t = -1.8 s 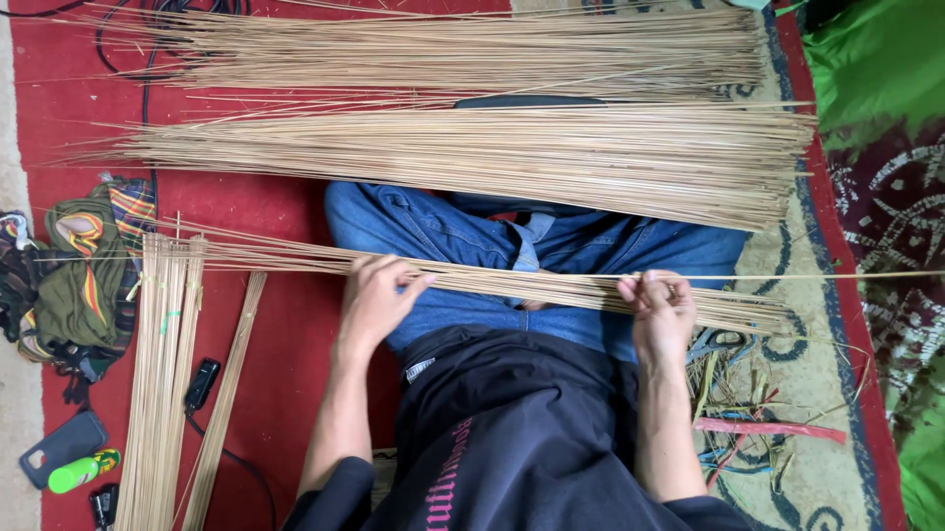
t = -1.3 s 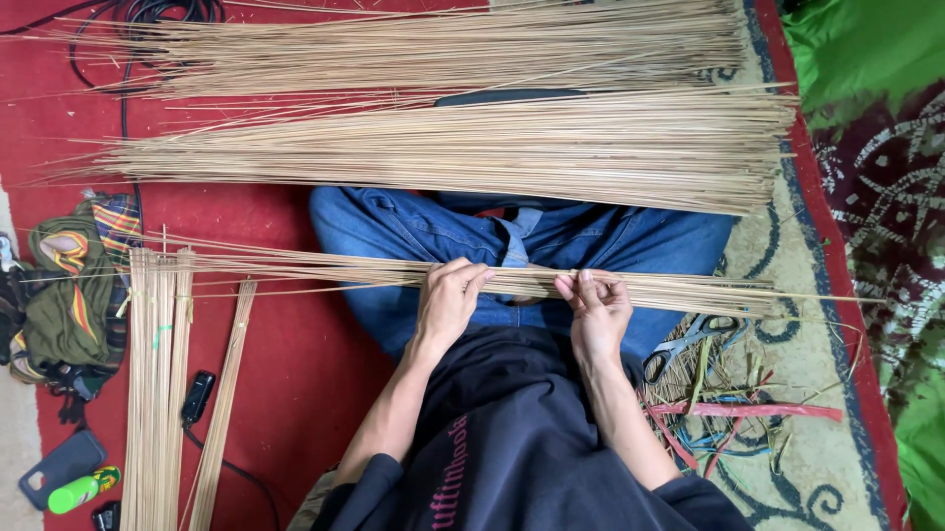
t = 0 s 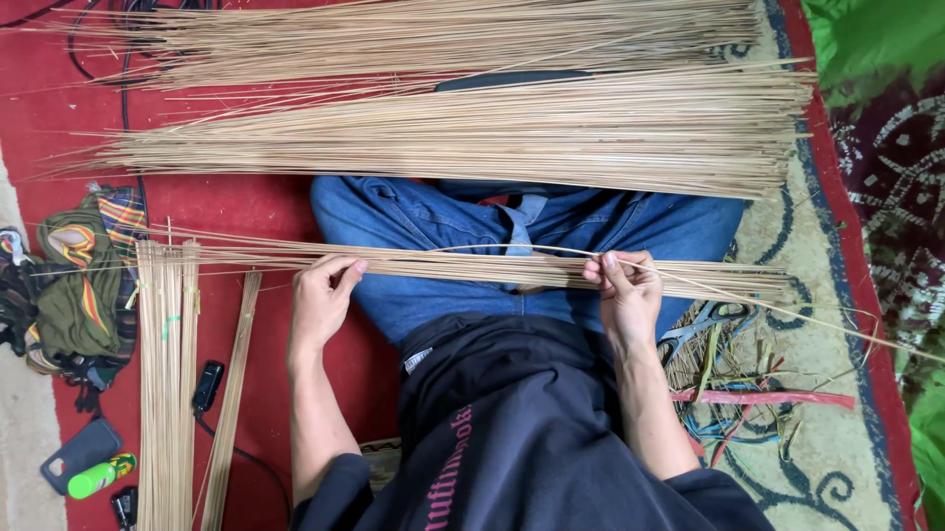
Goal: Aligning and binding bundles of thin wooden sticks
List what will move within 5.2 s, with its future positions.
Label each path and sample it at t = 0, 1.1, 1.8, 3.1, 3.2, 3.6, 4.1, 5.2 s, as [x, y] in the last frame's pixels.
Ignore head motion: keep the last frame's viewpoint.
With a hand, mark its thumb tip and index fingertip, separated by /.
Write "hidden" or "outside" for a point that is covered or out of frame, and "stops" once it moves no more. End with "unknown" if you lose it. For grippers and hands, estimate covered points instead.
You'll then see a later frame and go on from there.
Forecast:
thin wooden stick: [647, 267] [657, 264] [662, 272] [640, 272] [639, 266] [590, 262] [568, 260] [603, 271]
left hand: [364, 263]/[368, 267] [384, 245]/[390, 243] [547, 262]/[548, 257] [509, 280]/[506, 284] [489, 276]/[488, 281] [415, 273]/[412, 273] [465, 263]/[468, 264] [501, 269]/[501, 267]
right hand: [608, 256]/[611, 256] [636, 256]/[642, 256] [614, 267]/[623, 265] [553, 279]/[555, 275] [580, 265]/[576, 264] [666, 247]/[651, 251] [645, 250]/[632, 254] [583, 258]/[573, 265]

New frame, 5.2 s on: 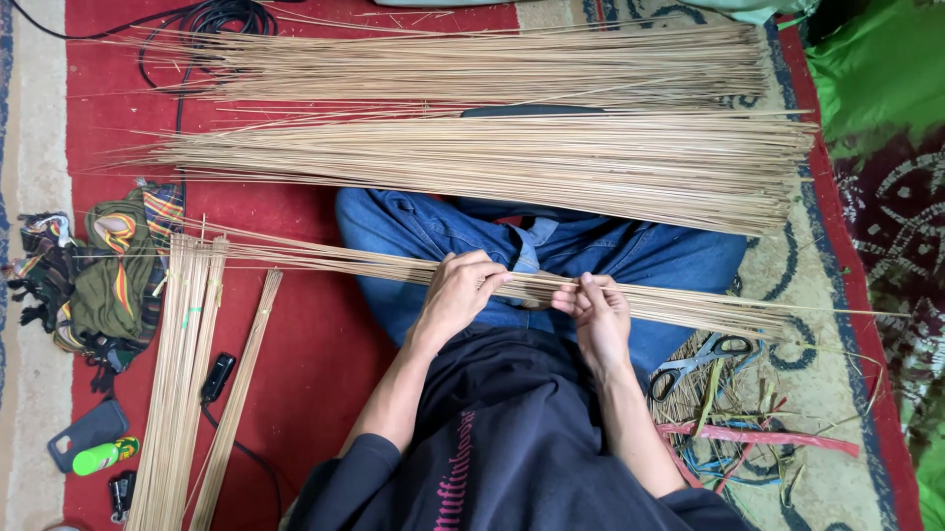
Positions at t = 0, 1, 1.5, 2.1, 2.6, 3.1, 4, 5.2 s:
thin wooden stick: [605, 288] [644, 289] [647, 287] [649, 285] [652, 283] [651, 286] [603, 277] hidden
left hand: [509, 276]/[508, 275] [415, 269]/[421, 268] [422, 268]/[428, 267] [373, 263]/[373, 263] [354, 269]/[349, 271] [357, 262]/[349, 265] [429, 275]/[437, 273] [509, 287]/[510, 259]
right hand: [588, 276]/[578, 281] [607, 275]/[600, 276] [624, 271]/[616, 276] [637, 272]/[629, 276] [646, 272]/[638, 277] [640, 273]/[630, 278] [656, 270]/[647, 273] [538, 302]/[558, 268]

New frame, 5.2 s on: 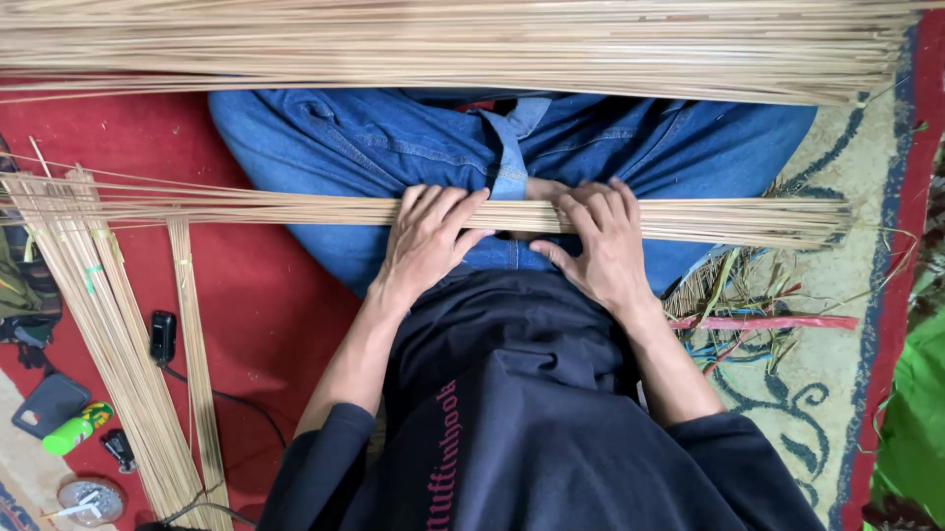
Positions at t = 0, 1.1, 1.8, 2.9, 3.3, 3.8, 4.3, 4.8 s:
thin wooden stick: hidden hidden hidden [457, 133] [501, 197] [524, 229] [546, 242] [587, 249]
slim loose bundle of wooden sticks: [495, 215] [473, 196] [473, 196] [473, 196] [460, 192] [471, 178] [458, 168] [458, 168]
left hand: [491, 230]/[489, 194] [447, 91]/[450, 78] [446, 81]/[442, 84] [426, 144]/[415, 137] [447, 206]/[441, 202] [443, 229]/[447, 226] [438, 243]/[441, 241] [398, 237]/[402, 238]
right hand: [530, 245]/[556, 198] [581, 89]/[586, 81] [595, 76]/[591, 85] [596, 139]/[616, 134] [537, 201]/[563, 194] [515, 233]/[521, 230] [504, 246]/[509, 247] [500, 247]/[493, 244]

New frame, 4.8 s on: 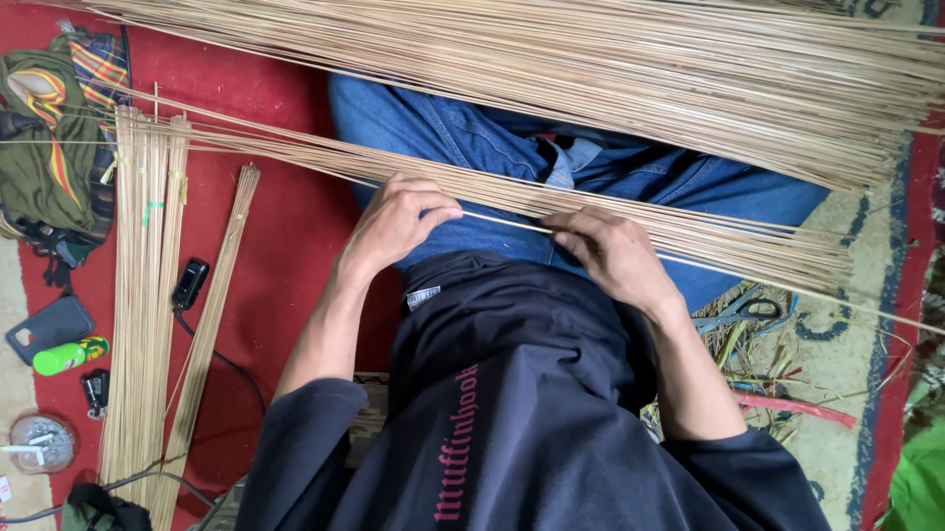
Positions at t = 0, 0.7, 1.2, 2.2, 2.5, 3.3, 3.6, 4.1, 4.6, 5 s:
thin wooden stick: [628, 249] [642, 279] [649, 287] [633, 276] [636, 275] [638, 276] [637, 278] [641, 284] stops
left hand: [463, 211]/[465, 215] [437, 206]/[438, 210] [440, 208]/[444, 206] [359, 213]/[365, 212] [360, 223]/[364, 226] [359, 233]/[364, 232] [379, 232]/[387, 205] [444, 228]/[442, 236] [437, 241]/[438, 247] [409, 220]/[408, 218]
right hand: [554, 232]/[546, 231] [558, 256]/[545, 246] [546, 251]/[532, 240] [545, 249]/[531, 241] [548, 251]/[531, 243] [548, 258]/[530, 251] [546, 248]/[532, 238] [537, 253]/[523, 246] [536, 261]/[518, 257] [540, 252]/[527, 243]

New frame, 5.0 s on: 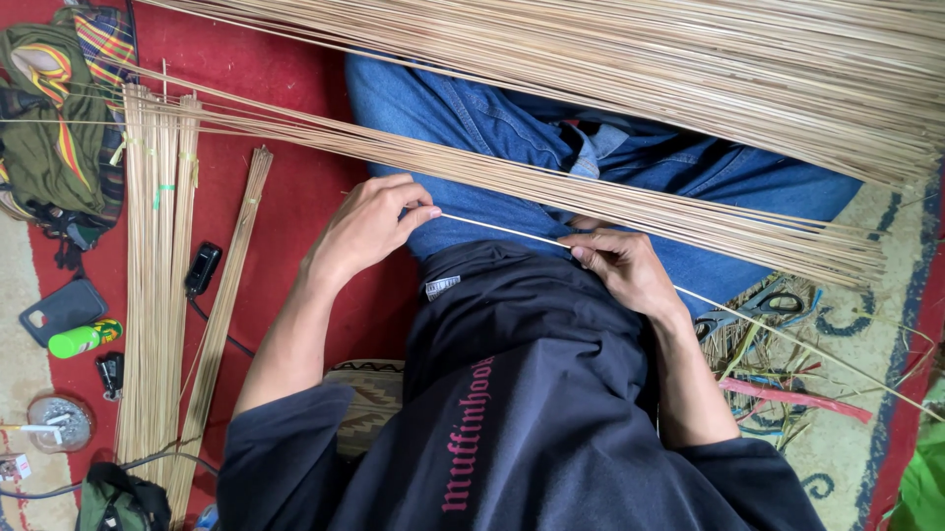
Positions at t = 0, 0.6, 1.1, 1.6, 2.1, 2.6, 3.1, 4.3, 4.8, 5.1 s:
thin wooden stick: [676, 286] [679, 285] [679, 284] [684, 288] [688, 291] [699, 292] [648, 271] [676, 236] stops
left hand: [434, 213]/[432, 211] [428, 232]/[426, 237] [428, 232]/[426, 235] [423, 220]/[424, 221] [414, 227]/[414, 232] [411, 226]/[410, 228] [487, 222]/[484, 230] [362, 217]/[366, 221] [338, 218]/[345, 214] [343, 233]/[348, 234]
right hand: [570, 248]/[556, 239] [566, 253]/[551, 247] [567, 254]/[551, 247] [567, 251]/[552, 245] [569, 254]/[554, 248] [563, 260]/[547, 254] [560, 249]/[548, 244] [659, 238]/[639, 240] [678, 244]/[659, 232] [693, 247]/[670, 236]

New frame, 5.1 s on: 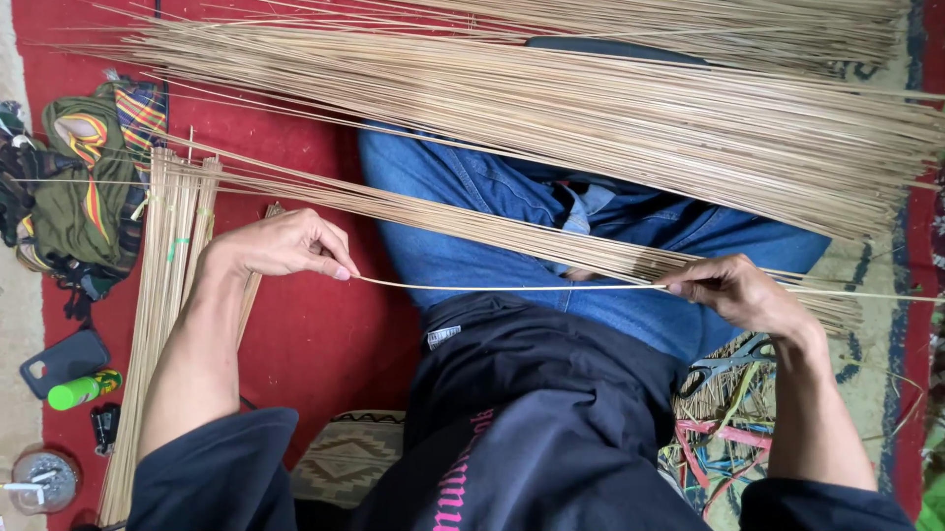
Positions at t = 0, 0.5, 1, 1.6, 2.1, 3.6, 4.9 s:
thin wooden stick: [660, 286] [662, 290] [642, 276] [634, 271] [581, 273] [569, 260] [568, 267]
slim loose bundle of wooden sticks: [524, 239] [524, 239] [524, 239] [524, 239] [524, 239] [551, 244] [560, 243]
left hand: [348, 280]/[352, 282] [353, 275]/[359, 275] [316, 244]/[325, 236] [335, 222]/[330, 196] [533, 268]/[530, 263] [497, 246]/[503, 245] [493, 252]/[501, 254]
right hand: [677, 294]/[656, 284] [677, 298]/[656, 286] [676, 290]/[657, 273] [669, 285]/[652, 270] [590, 283]/[575, 275] [626, 273]/[624, 277] [634, 281]/[637, 287]

